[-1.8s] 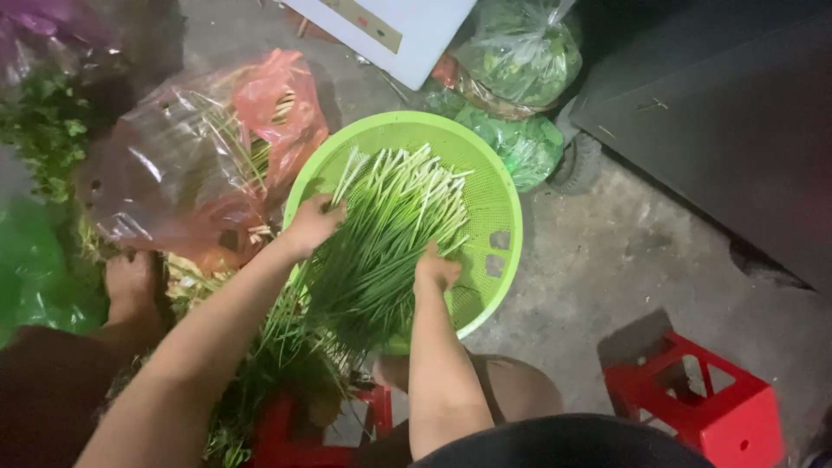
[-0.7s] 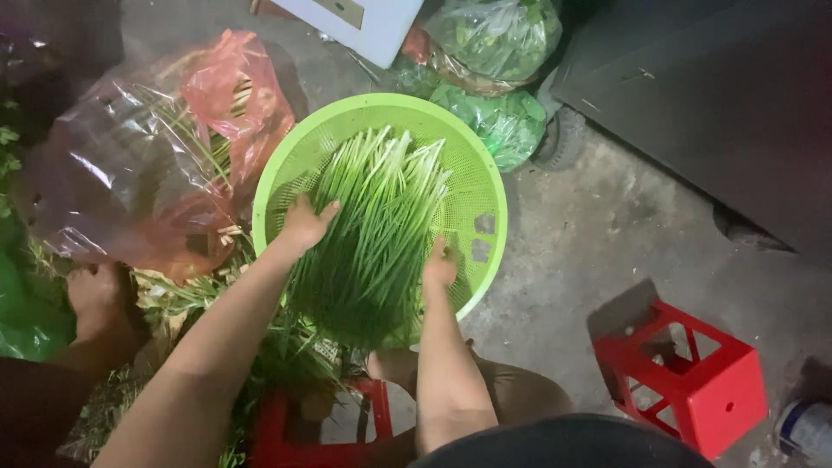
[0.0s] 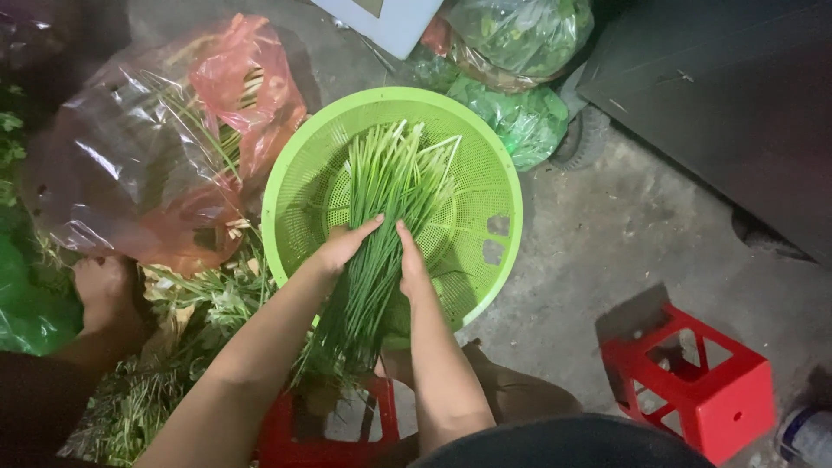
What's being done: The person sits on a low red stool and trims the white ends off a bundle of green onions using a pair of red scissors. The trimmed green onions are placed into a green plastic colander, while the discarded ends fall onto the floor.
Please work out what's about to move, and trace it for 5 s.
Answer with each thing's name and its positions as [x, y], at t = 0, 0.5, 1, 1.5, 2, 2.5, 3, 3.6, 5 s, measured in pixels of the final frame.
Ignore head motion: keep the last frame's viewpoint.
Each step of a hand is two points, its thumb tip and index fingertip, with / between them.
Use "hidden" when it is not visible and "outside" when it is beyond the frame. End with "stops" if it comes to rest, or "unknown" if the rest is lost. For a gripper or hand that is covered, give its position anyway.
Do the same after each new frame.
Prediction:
loose pile of trimmed green onions: [380, 234] [400, 234] stops
pink-orange plastic bag: [166, 149] [166, 149] [166, 149] [166, 149] [166, 149] [166, 149] [166, 149] [167, 155] [170, 286]
left hand: [387, 217]/[357, 228] [370, 219]/[332, 222] [337, 387]/[348, 354] [134, 334]/[117, 277] [133, 293]/[126, 273] [168, 346]/[166, 291] [144, 348]/[146, 293] [160, 366]/[151, 323] [110, 384]/[119, 366]
right hand: [402, 218]/[398, 234] [440, 235]/[468, 243] [517, 242]/[529, 229] [497, 212]/[498, 201] [460, 209]/[457, 189] [482, 162]/[482, 163] [309, 290]/[313, 257] [210, 239]/[229, 207] [138, 443]/[164, 438]

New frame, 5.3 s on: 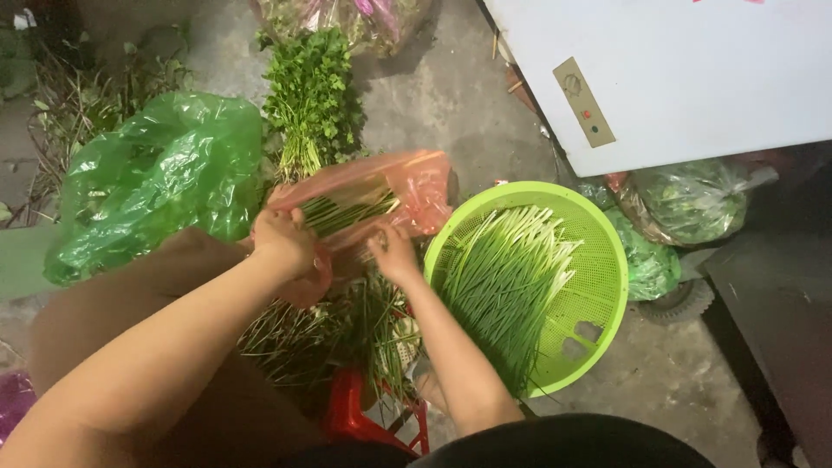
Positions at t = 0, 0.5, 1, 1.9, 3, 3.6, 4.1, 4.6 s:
pink-orange plastic bag: [358, 214] [352, 220] [350, 225] [348, 232] [349, 261] stops
bundle of green onions: [348, 212] [388, 190] [390, 198] [400, 217] outside [375, 365] [373, 362] [299, 435]
left hand: [312, 257]/[307, 238] [362, 224]/[353, 210] [387, 241]/[385, 219] [388, 251]/[386, 230] [459, 284]/[453, 231] [388, 243]/[395, 253] [395, 265]/[398, 278] [353, 273]/[356, 207]
right hand: [364, 245]/[370, 227] [383, 269]/[402, 249] [402, 258]/[406, 236] [420, 256]/[428, 258] [379, 364]/[406, 297] [381, 316]/[400, 317] [340, 351]/[381, 324] [360, 410]/[364, 373]

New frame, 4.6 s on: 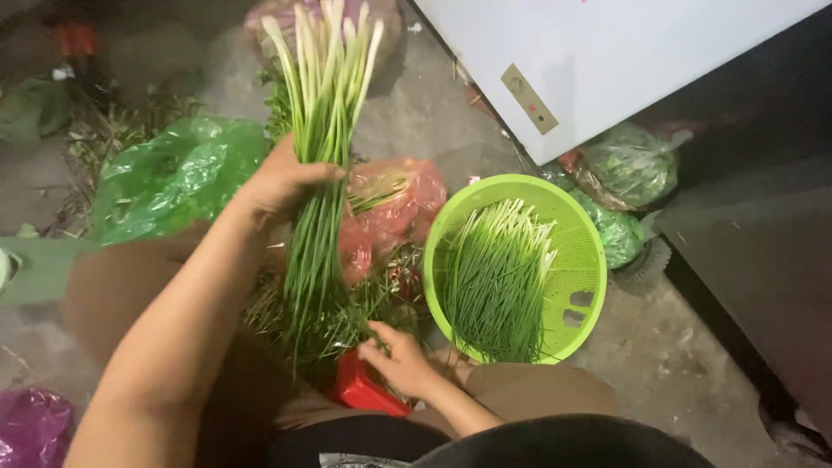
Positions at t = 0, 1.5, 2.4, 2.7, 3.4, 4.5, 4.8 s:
bundle of green onions: [318, 175] [375, 256] [366, 258] [367, 261] [335, 228] [322, 225] [315, 223]
red-handled scissors: hidden hidden hidden hidden hidden [396, 329] [410, 372]
left hand: [347, 175]/[346, 139] [373, 223]/[374, 217] [376, 219]/[372, 234] [390, 230]/[383, 239] [355, 251]/[350, 228] [358, 248]/[332, 232] [334, 242]/[321, 224]
right hand: [362, 345]/[363, 322] [410, 222]/[393, 221] [394, 219]/[389, 217] [384, 217]/[384, 215] [388, 246]/[394, 245] [398, 343]/[401, 349] [416, 383]/[420, 395]

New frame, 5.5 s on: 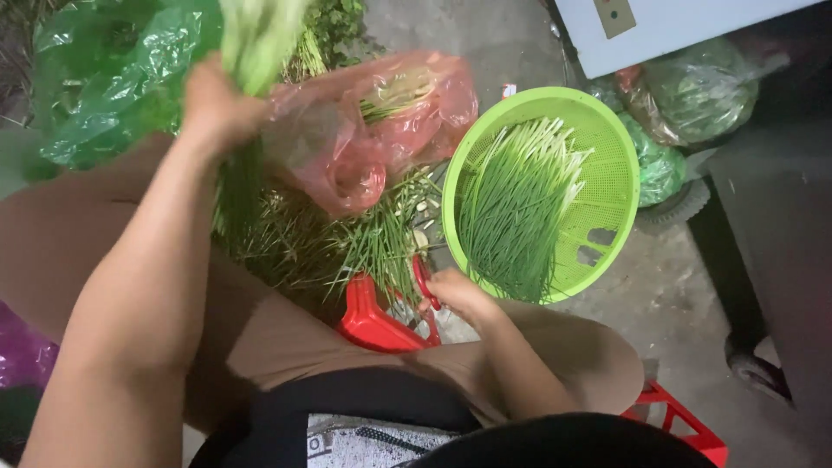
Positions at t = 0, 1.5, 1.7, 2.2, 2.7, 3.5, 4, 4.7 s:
bundle of green onions: [243, 97] [319, 204] [311, 197] [316, 227] [312, 225] [319, 227] [323, 227] [410, 221]
red-handled scissors: [422, 279] [411, 288] [411, 288] [411, 280] [414, 279] [418, 266] [423, 260] [430, 215]
left hand: [274, 121]/[268, 85] [339, 221]/[334, 213] [319, 225]/[330, 212] [322, 256]/[317, 245] [321, 253]/[322, 234] [322, 251]/[320, 236] [326, 247]/[322, 235] [450, 242]/[456, 201]
right hand: [420, 290]/[416, 297] [394, 276]/[397, 301] [394, 288]/[393, 291] [401, 271]/[394, 291] [404, 276]/[404, 294] [403, 275]/[408, 277] [407, 270]/[417, 282] [458, 192]/[462, 184]

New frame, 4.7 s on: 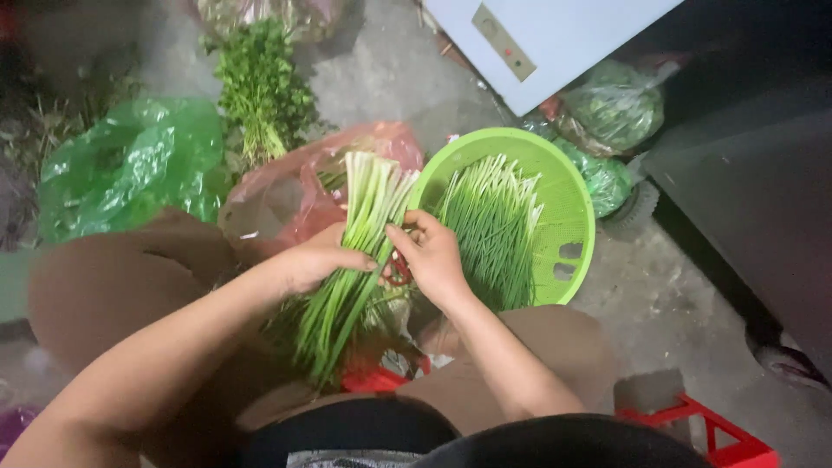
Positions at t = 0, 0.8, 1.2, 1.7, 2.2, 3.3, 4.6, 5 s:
bundle of green onions: [354, 260] [359, 225] [335, 219] [351, 222] [355, 221] [351, 192] [376, 209] [367, 234]
left hand: [389, 271]/[396, 237] [384, 234]/[385, 205] [358, 231]/[360, 210] [367, 243]/[374, 221] [375, 243]/[380, 220] [380, 201]/[375, 169] [391, 222]/[402, 192] [403, 232]/[402, 215]
right hand: [392, 228]/[398, 221] [427, 194]/[420, 205] [433, 207]/[429, 213] [431, 201]/[426, 201] [416, 210]/[422, 201] unknown

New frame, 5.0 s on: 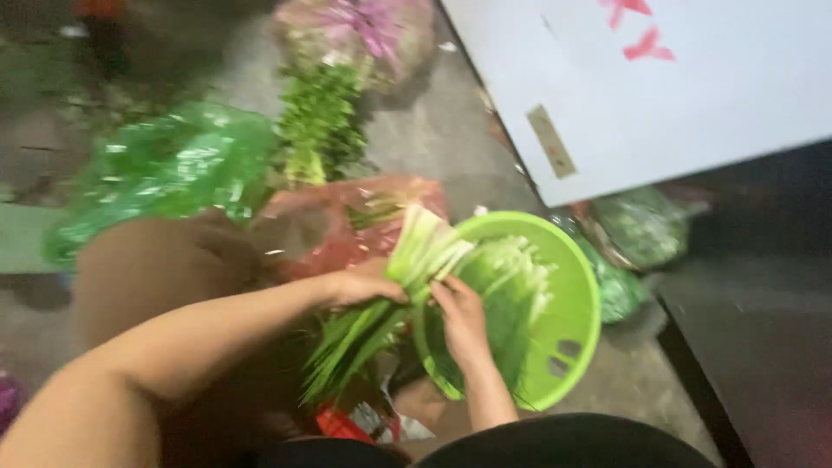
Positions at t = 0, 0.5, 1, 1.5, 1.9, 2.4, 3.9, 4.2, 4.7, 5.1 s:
bundle of green onions: [387, 289] [395, 283] [404, 272] [392, 268] [380, 271] [391, 286] [385, 280] [395, 288] [386, 283] [381, 278]
single green onion stalk: [426, 283] [427, 286] [422, 306] [457, 302] [508, 296] hidden hidden hidden hidden hidden
left hand: [424, 298]/[425, 278] [422, 291]/[424, 265] [424, 293]/[432, 261] [411, 290]/[420, 251] [399, 287]/[404, 255] [414, 303]/[418, 273] [423, 290]/[421, 266] [420, 302]/[419, 275] [406, 298]/[404, 276] [398, 293]/[398, 271]
right hand: [436, 285]/[436, 270] [440, 280]/[434, 269] [440, 278]/[451, 260] [467, 275]/[462, 277] [526, 281]/[520, 282] [444, 282]/[437, 276] [441, 277]/[443, 288] [433, 281]/[435, 289] [427, 284]/[432, 277] [517, 273]/[506, 272]

